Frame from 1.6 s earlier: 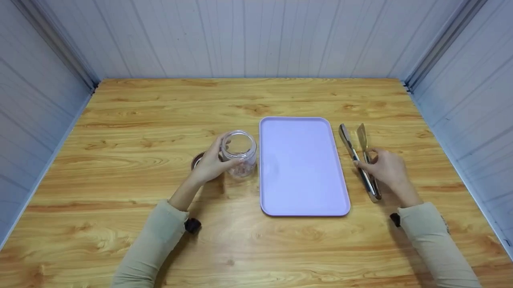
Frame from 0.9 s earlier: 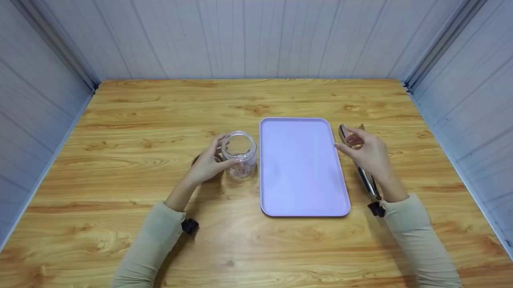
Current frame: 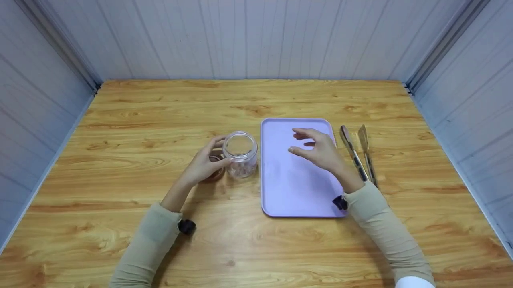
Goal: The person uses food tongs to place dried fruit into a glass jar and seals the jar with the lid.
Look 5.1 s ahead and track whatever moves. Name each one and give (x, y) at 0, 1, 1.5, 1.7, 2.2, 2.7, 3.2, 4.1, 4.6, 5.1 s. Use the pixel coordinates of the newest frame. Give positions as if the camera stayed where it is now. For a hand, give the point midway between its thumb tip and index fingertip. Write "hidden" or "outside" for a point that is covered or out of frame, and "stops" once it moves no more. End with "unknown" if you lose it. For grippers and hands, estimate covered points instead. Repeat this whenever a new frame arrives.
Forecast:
left hand: (228, 147) (228, 147) (228, 147) (228, 147) (227, 147) (227, 147) (219, 146) (205, 165) stops
right hand: (289, 137) (257, 146) (250, 150) (248, 151) (243, 152) stops

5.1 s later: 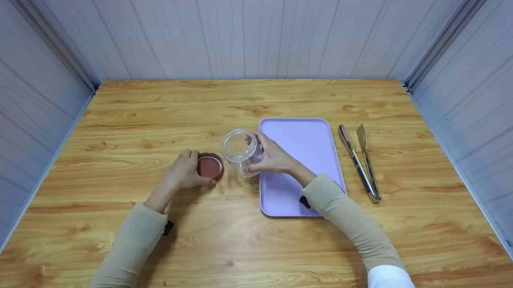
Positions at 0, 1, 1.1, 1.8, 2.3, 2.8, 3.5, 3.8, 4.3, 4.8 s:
red-brown jar lid: (209, 167) (196, 148) (195, 147) (188, 144) (192, 147) (204, 149) (222, 155) (223, 156) stops
left hand: (204, 167) (193, 147) (193, 146) (183, 142) (187, 140) (203, 144) (222, 150) (224, 152) stops

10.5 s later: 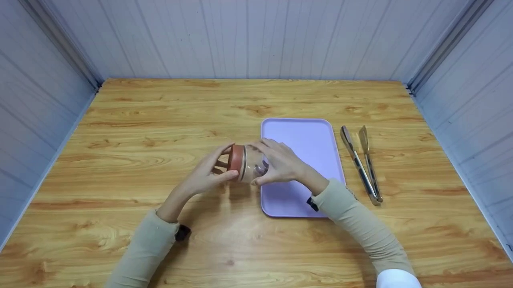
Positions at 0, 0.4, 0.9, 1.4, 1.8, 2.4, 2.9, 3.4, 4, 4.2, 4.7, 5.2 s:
red-brown jar lid: (236, 162) (235, 163) (235, 164) (235, 165) (235, 165) (224, 159) (232, 160) (235, 161) stops
left hand: (233, 155) (233, 160) (231, 152) (234, 156) (235, 157) (226, 147) (233, 152) (235, 153) (236, 158) (235, 156) stops

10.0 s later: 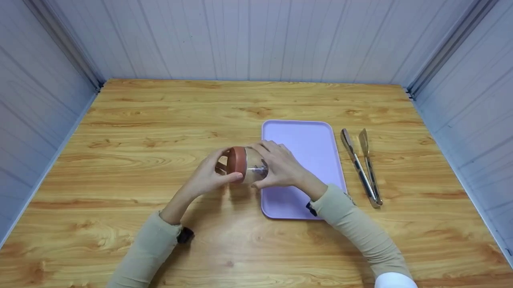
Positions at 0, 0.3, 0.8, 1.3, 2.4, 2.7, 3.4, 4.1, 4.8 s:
clear glass jar: (252, 166) (253, 166) (252, 166) (252, 166) (251, 163) (249, 161) (244, 164) (240, 169) (237, 166)
red-brown jar lid: (236, 165) (237, 165) (237, 166) (236, 165) (237, 161) (238, 156) stops
right hand: (246, 165) (246, 166) (246, 165) (247, 165) (248, 162) (247, 158) (242, 160) (241, 159) (240, 156)

